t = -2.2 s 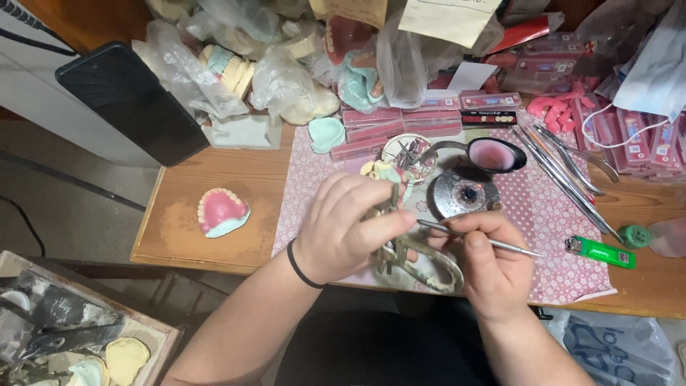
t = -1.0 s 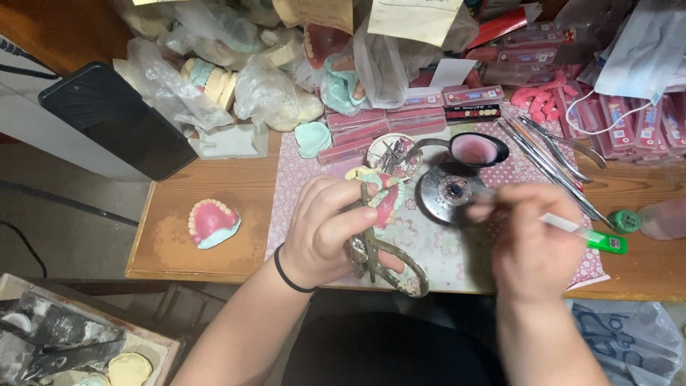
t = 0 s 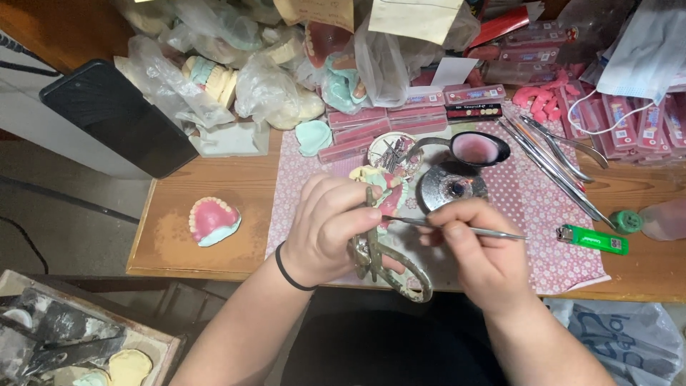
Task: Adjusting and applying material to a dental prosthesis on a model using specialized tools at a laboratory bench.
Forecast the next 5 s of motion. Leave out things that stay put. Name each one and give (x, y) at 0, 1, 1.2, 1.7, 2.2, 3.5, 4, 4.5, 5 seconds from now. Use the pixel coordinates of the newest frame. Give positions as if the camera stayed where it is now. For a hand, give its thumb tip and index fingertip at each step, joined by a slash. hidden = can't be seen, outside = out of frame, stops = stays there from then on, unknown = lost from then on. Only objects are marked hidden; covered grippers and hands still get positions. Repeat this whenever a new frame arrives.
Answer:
dental model on articulator base: (384, 195) (381, 199) (383, 197) (387, 199) (401, 209) (397, 200) (395, 201) (391, 198) (391, 196)
looped metal articulator upper arm: (390, 261) (384, 256) (380, 253) (376, 248) (379, 267) (388, 267) (390, 262) (386, 255) (389, 256)
metal wax spatula: (454, 227) (554, 183) (553, 176) (539, 191) (505, 212) (456, 218) (527, 205) (555, 177) (525, 193)
left hand: (403, 274)/(375, 213) (395, 272)/(366, 212) (396, 273)/(362, 212) (386, 257)/(362, 205) (405, 260)/(367, 228) (388, 239)/(381, 230) (389, 248)/(375, 225) (398, 262)/(366, 224) (395, 260)/(372, 223)
right hand: (452, 224)/(437, 222) (560, 173)/(540, 172) (566, 164)/(544, 166) (560, 182)/(536, 185) (522, 204)/(498, 205) (443, 211)/(428, 218) (523, 191)/(498, 194) (564, 165)/(544, 167) (544, 186)/(521, 187)

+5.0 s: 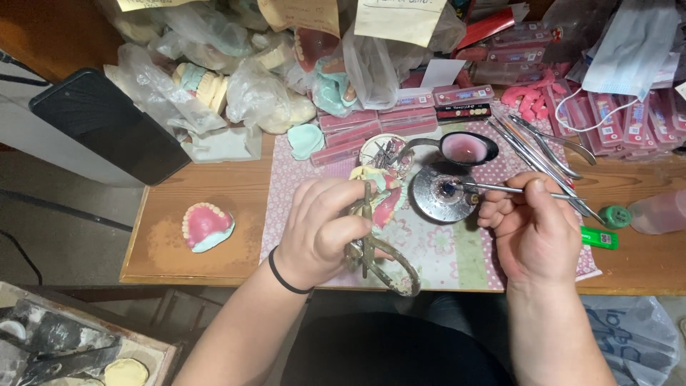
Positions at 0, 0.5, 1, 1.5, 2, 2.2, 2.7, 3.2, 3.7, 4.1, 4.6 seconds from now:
dental model on articulator base: (382, 196) (380, 192) (380, 195) (380, 193) (374, 197) (373, 196) (369, 187) (373, 189) (378, 186) stops
looped metal articulator upper arm: (381, 255) (386, 256) (382, 258) (385, 256) (382, 254) (382, 254) (381, 253) (376, 273) stops
metal wax spatula: (514, 190) (444, 208) (436, 207) (429, 212) (548, 166) (541, 168) (512, 189) (488, 204) (439, 211) (438, 214) (466, 210)
left hand: (387, 260)/(363, 223) (374, 235)/(377, 227) (370, 234)/(375, 228) (387, 250)/(370, 224) (394, 259)/(362, 221) (391, 254)/(360, 209) (356, 200)/(365, 211) (393, 247)/(365, 229) (393, 246)/(369, 237) (393, 246)/(368, 235) (391, 249)/(373, 232)
right hand: (532, 182)/(511, 184) (441, 203)/(426, 206) (424, 200)/(411, 208) (418, 202)/(407, 213) (560, 157)/(540, 159) (552, 155)/(534, 159) (538, 180)/(514, 184) (497, 197)/(480, 196) (424, 206)/(416, 210) (423, 210)/(415, 215) (457, 202)/(439, 202)

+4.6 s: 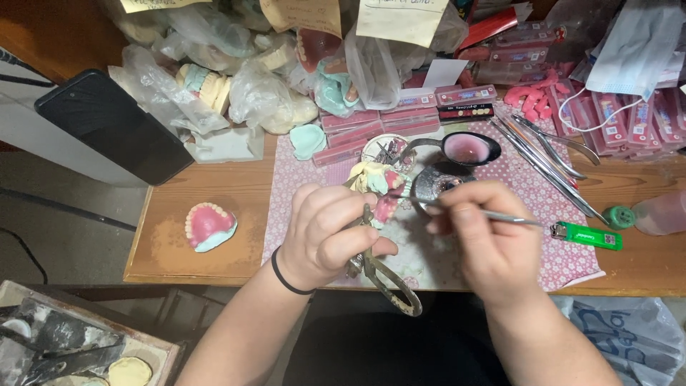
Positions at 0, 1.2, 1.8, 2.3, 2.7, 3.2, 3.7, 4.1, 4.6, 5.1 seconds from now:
dental model on articulator base: (381, 188) (390, 216) (380, 212) (374, 218) (373, 219) (375, 218) (374, 217) (376, 224) stops
looped metal articulator upper arm: (382, 274) (390, 219) (370, 178) (372, 188) (372, 189) (380, 195) (382, 186) (388, 194) stops
metal wax spatula: (469, 210) (544, 180) (483, 236) (505, 221) (503, 218) (561, 217) (520, 222) stops
left hand: (393, 249)/(375, 232) (397, 279)/(387, 185) (373, 251)/(374, 160) (358, 237)/(374, 176) (360, 239)/(376, 175) (358, 243)/(381, 175) (374, 243)/(383, 167) (361, 234)/(384, 177) (369, 241)/(386, 180) (362, 239)/(386, 179)
right hand: (460, 201)/(442, 202) (564, 173)/(543, 175) (490, 219)/(478, 239) (522, 196)/(501, 217) (518, 195)/(499, 212) (562, 253)/(564, 192) (522, 224)/(510, 212) (564, 149)/(553, 136) (540, 123)/(526, 113) (525, 131)/(534, 119)

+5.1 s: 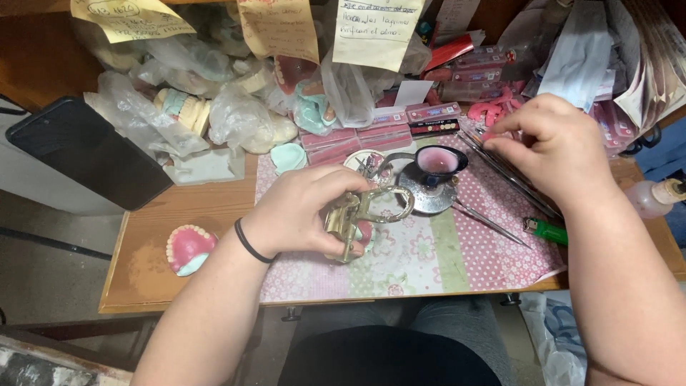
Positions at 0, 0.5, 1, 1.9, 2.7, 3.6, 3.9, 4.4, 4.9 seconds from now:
dental model on articulator base: (358, 235) (358, 234) (347, 212) (338, 203) (376, 228) stops
looped metal articulator upper arm: (370, 207) (368, 206) (324, 176) (298, 162) (361, 200) (368, 202) (371, 201) (371, 201) (358, 221)
small pink wax piece: (488, 137) (451, 159) stops
left hand: (347, 249)/(367, 191) (359, 250)/(366, 190) (339, 226)/(325, 158) (326, 207)/(292, 145) (371, 251)/(351, 180) (382, 240)/(364, 185) (383, 238)/(361, 184) (381, 240)/(361, 184) (371, 248)/(364, 192)
right hand: (487, 142)/(493, 131) (471, 152)/(464, 138) (440, 254)/(437, 251) (358, 292)/(401, 229) (455, 345)/(509, 305) (496, 280)/(469, 287) (503, 276)/(474, 274) (505, 282)/(486, 284) (496, 242)/(497, 244)

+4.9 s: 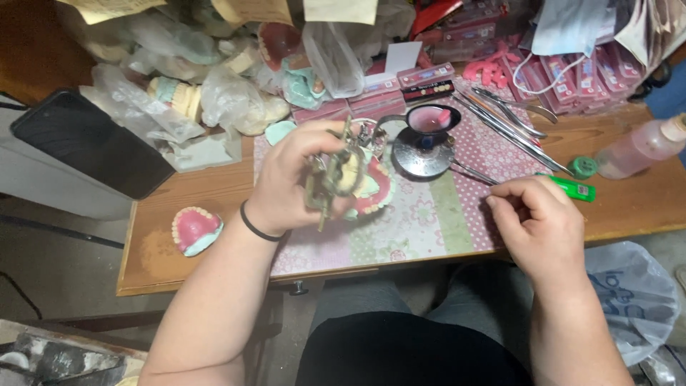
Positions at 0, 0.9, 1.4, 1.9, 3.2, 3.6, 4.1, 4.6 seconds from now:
dental model on articulator base: (364, 184) (363, 200) (366, 258) (359, 250) (363, 220) (368, 223) (360, 215) (337, 177)
looped metal articulator upper arm: (338, 175) (334, 173) (333, 217) (335, 207) (268, 188) (259, 187) stops
metal wax spatula: (478, 177) (478, 177) (478, 177) (478, 177) (478, 177) (478, 177) (478, 177) (492, 178)
left hand: (357, 204)/(344, 148) (346, 208)/(344, 146) (306, 290)/(347, 190) (328, 205)/(339, 183) (260, 171)/(240, 146) (373, 290)/(341, 169) (376, 262)/(343, 171) (355, 218)/(302, 135)
right hand: (494, 198)/(495, 199) (442, 201)/(430, 182) (378, 190)/(348, 193) (372, 186)/(347, 209) (412, 180)/(395, 187) (431, 184)/(411, 190) (431, 185)/(408, 164) (500, 189)/(500, 190)

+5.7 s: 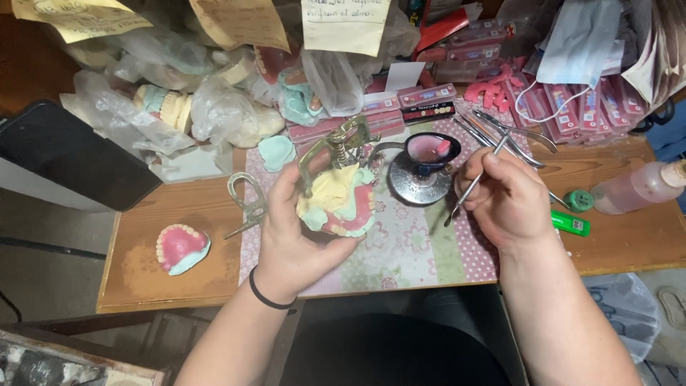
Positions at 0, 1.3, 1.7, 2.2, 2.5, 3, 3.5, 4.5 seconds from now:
dental model on articulator base: (337, 195) (345, 196) (343, 194) (343, 194) (343, 194) (341, 193) (344, 195) (354, 213)
metal wax spatula: (477, 178) (484, 191) (485, 194) (486, 192) (488, 191) (493, 191) (488, 192) (512, 183)
left hand: (358, 230)/(299, 164) (355, 235)/(313, 167) (356, 234)/(307, 167) (356, 232)/(306, 168) (356, 232)/(306, 168) (356, 230)/(305, 167) (357, 227)/(314, 163) (361, 238)/(335, 177)
right hand: (491, 161)/(474, 174) (494, 186)/(479, 185) (491, 190)/(477, 188) (495, 188)/(478, 187) (501, 187)/(481, 187) (504, 186)/(485, 185) (503, 186)/(480, 186) (517, 177)/(501, 177)

